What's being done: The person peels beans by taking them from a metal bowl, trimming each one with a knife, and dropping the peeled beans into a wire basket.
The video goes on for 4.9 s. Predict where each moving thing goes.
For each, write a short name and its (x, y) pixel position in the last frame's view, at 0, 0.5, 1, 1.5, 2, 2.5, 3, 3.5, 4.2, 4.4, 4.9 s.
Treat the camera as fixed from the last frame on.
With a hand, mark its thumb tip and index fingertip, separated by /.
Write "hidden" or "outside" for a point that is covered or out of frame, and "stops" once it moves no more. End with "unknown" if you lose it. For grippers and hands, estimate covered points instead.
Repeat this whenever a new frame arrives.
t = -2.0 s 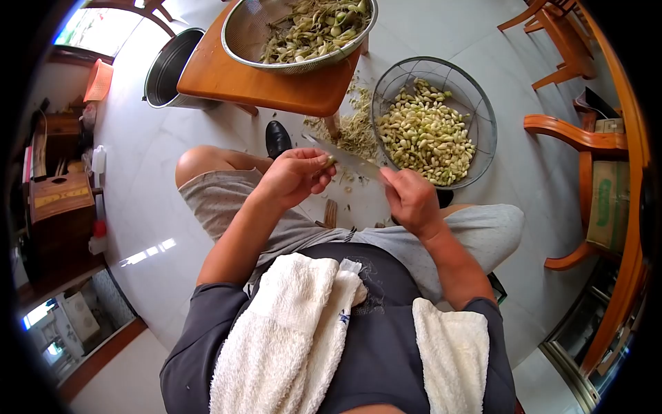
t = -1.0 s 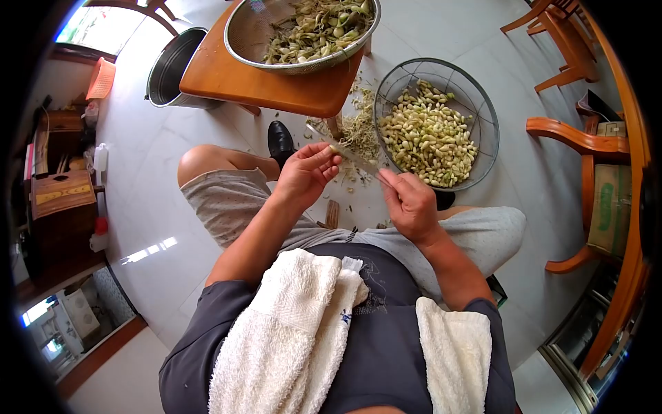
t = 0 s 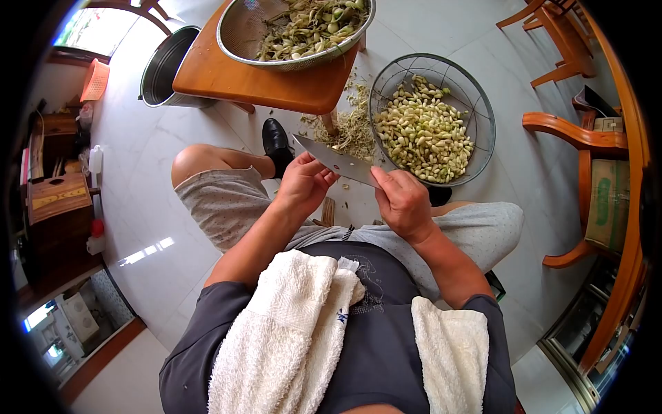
steel kitchen knife: (345, 167) (365, 175) (363, 180) (358, 180) (357, 180) (364, 166) (358, 160) (350, 165) (351, 164) (370, 157) (368, 149)
small pale bean with long stem: hidden hidden hidden hidden outside (237, 16) (334, 133) (337, 141) (335, 152) (335, 156) (318, 141)
left hand: (326, 155)/(327, 151) (320, 153)/(323, 152) (388, 61)/(388, 62) (300, 9)/(295, 1) outside (227, 17)/(237, 17) (330, 142)/(335, 144) (325, 148)/(334, 140) (329, 155)/(330, 154) (329, 156)/(334, 158) (311, 141)/(318, 134)
right hand: (380, 188)/(376, 168) (385, 192)/(385, 195) (384, 195)/(386, 197) (379, 194)/(382, 195) (379, 194)/(381, 195) (385, 185)/(387, 185) (394, 185)/(391, 163) (392, 186)/(386, 165) (390, 186)/(384, 166) (394, 179)/(392, 167) (388, 177)/(386, 169)

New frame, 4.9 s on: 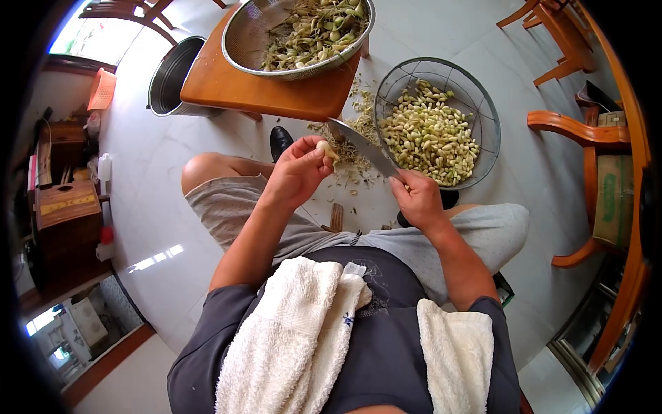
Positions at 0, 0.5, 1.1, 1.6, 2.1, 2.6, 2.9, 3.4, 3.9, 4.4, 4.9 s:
steel kitchen knife: (373, 154) (365, 153) (381, 171) (378, 181) (368, 180) (371, 178) (379, 155) (362, 162) (361, 163) (379, 154) (384, 148)
small pale bean with long stem: (324, 148) (337, 144) (347, 139) hidden hidden hidden hidden hidden hidden hidden hidden
small green bean with long stem: hidden hidden hidden hidden hidden (254, 19) (279, 86) (299, 106) (317, 127) (334, 146) (326, 139)
left hand: (317, 148)/(324, 141) (333, 146)/(332, 139) (339, 139)/(343, 135) (318, 11)/(318, 11) (275, 23)/(281, 16) (243, 21)/(255, 20) (267, 98)/(283, 85) (342, 149)/(350, 157) (337, 154)/(347, 161) (329, 149)/(338, 140) (329, 139)/(327, 125)
right hand: (394, 181)/(392, 174) (393, 184)/(391, 172) (404, 192)/(405, 195) (398, 196)/(402, 199) (391, 195)/(394, 196) (394, 193)/(397, 195) (401, 183)/(399, 174) (402, 185)/(396, 167) (397, 187)/(392, 172) (399, 180)/(399, 175) (402, 179)/(401, 172)

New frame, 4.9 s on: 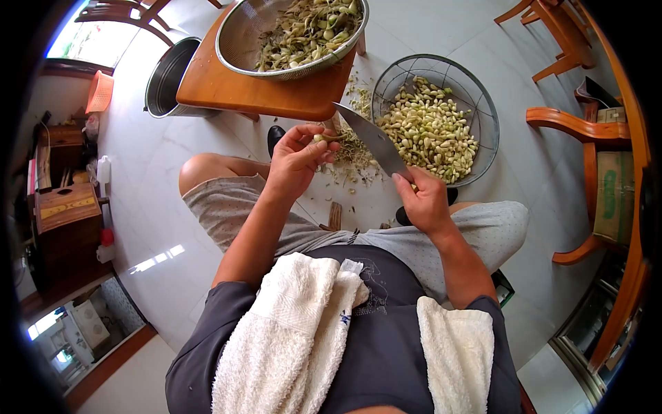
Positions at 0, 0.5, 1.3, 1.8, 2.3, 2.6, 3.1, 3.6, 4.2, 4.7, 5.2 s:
steel kitchen knife: (380, 147) (364, 155) (378, 165) (370, 189) (364, 187) (366, 185) (370, 172) (350, 170) (346, 174) (372, 174) (375, 167)
small pale bean: hidden hidden hidden hidden hidden hidden (242, 32) hidden hidden (340, 168) (332, 158)
left hand: (323, 138)/(321, 125) (327, 148)/(326, 137) (329, 145)/(322, 136) (432, 129)/(438, 106) (286, 24)/(275, 31) (281, 16)/(275, 18) (242, 35)/(244, 34) (332, 158)/(338, 154) (333, 161)/(339, 162) (337, 171)/(335, 171) (327, 160)/(334, 153)
right hand: (398, 178)/(396, 170) (390, 183)/(387, 174) (398, 188)/(402, 192) (389, 201)/(395, 202) (386, 201)/(390, 202) (387, 199)/(391, 200) (390, 189)/(391, 188) (389, 191)/(384, 171) (387, 191)/(380, 172) (392, 191)/(394, 189) (394, 187)/(398, 188)

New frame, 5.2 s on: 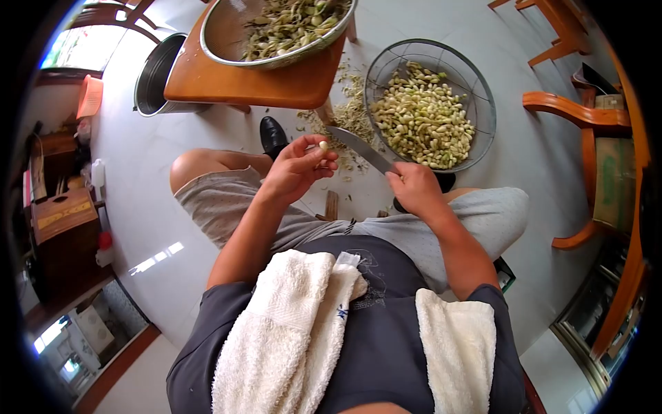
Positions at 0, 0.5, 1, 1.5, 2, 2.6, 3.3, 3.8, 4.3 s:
steel kitchen knife: (369, 154) (365, 145) (348, 150) (347, 155) (372, 173) (361, 172) (364, 169) (379, 127) (364, 131)
small pale bean: (324, 146) (315, 140) (321, 143) (318, 145) (393, 115) hidden hidden hidden hidden
small pale pointed bean: hidden hidden hidden hidden hidden hidden (227, 3) (311, 109) (336, 125)
left hand: (319, 149)/(326, 141) (315, 139)/(312, 137) (324, 142)/(315, 142) (322, 143)/(313, 145) (392, 123)/(390, 105) (259, 20)/(257, 18) (224, 6)/(229, 10) (304, 117)/(307, 99) (339, 125)/(331, 119)
right hand: (391, 174)/(394, 175) (389, 172)/(389, 170) (380, 175)/(378, 165) (378, 177)/(377, 169) (385, 182)/(390, 185) (383, 186)/(386, 187) (389, 184)/(391, 186) (400, 159)/(398, 146) (395, 165)/(392, 151)

